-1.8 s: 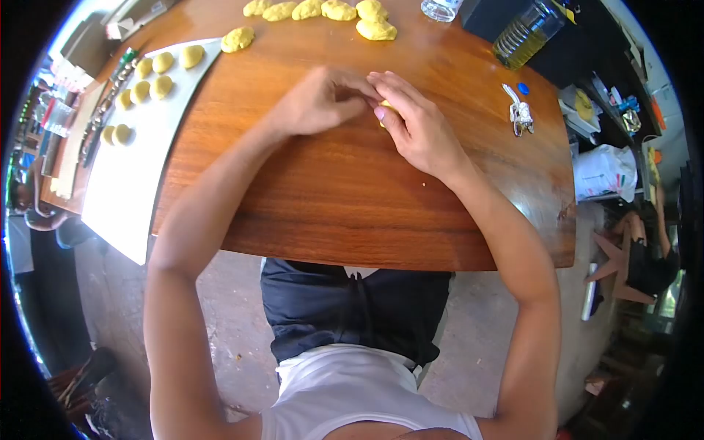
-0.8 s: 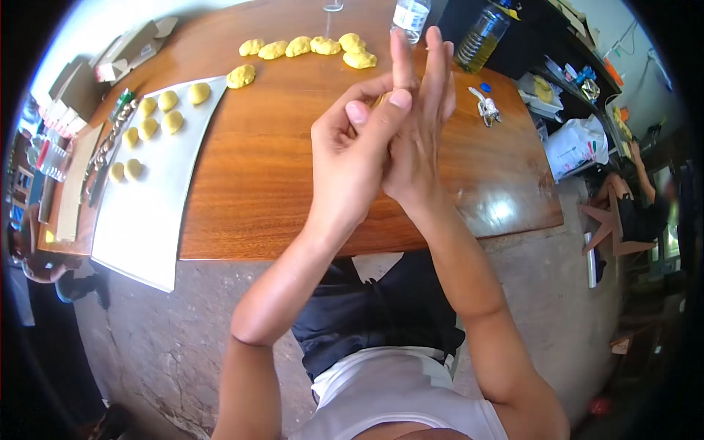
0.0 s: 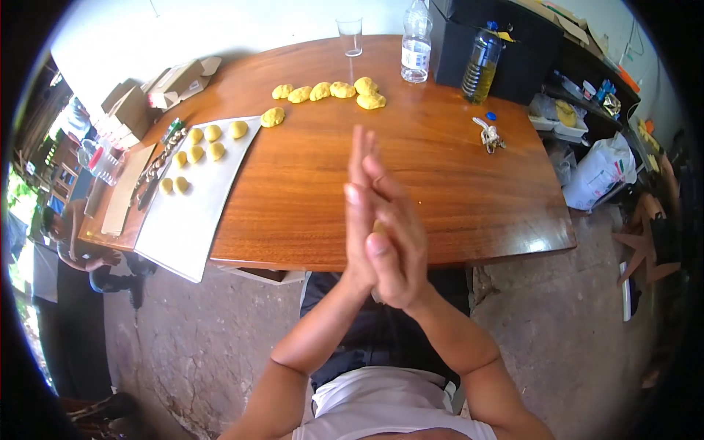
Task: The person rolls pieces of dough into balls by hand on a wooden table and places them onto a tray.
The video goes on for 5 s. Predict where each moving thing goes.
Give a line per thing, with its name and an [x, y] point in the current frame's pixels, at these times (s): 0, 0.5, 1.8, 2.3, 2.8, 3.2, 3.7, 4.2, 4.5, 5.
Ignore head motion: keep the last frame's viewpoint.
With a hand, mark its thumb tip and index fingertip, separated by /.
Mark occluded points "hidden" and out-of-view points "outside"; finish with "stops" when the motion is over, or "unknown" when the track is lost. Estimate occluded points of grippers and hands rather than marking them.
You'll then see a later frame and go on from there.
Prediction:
yellow dough piece: [380, 229] [423, 213] [372, 183] [378, 181] [404, 178] [376, 211] [395, 221] [393, 203] [378, 196] [352, 186]
left hand: [345, 183]/[356, 136] [365, 187]/[378, 194] [331, 130]/[330, 132] [335, 131]/[333, 134] [336, 131]/[333, 132] [334, 132]/[332, 132] [336, 134]/[334, 135] stops
right hand: [377, 232]/[360, 184] [426, 160]/[429, 207] [356, 184]/[350, 152] [368, 178]/[364, 154] [386, 179]/[388, 159] [376, 212]/[362, 196] [390, 226]/[374, 211] [394, 227]/[381, 208] [344, 199]/[338, 172] [331, 197]/[327, 167]

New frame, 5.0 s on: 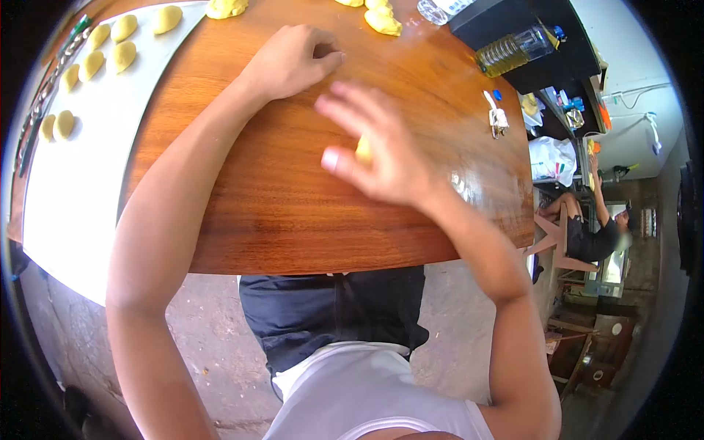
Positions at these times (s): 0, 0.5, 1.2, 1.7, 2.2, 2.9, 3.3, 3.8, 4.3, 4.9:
yellow dough piece: [366, 150] [384, 142] [407, 203] [402, 198] [392, 165] [431, 178] [400, 198] [399, 185] [392, 173] [415, 199]
right hand: [326, 159]/[326, 107] [348, 134]/[351, 103] [390, 222]/[398, 207] [383, 231]/[387, 208] [371, 205]/[374, 173] [420, 191]/[428, 164] [387, 234]/[387, 209] [377, 222]/[380, 200] [372, 222]/[368, 185] [396, 224]/[391, 191]

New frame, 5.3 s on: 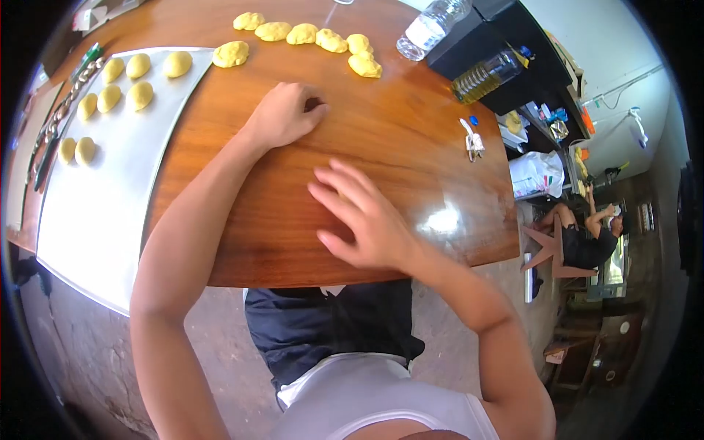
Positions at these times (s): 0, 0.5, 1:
yellow dough piece: [386, 225] [373, 230] [360, 236]
left hand: [322, 109]/[319, 106] [325, 104]/[317, 100] [366, 258]/[381, 228]
right hand: [325, 233]/[316, 190] [309, 205]/[305, 165] [443, 125]/[434, 125]

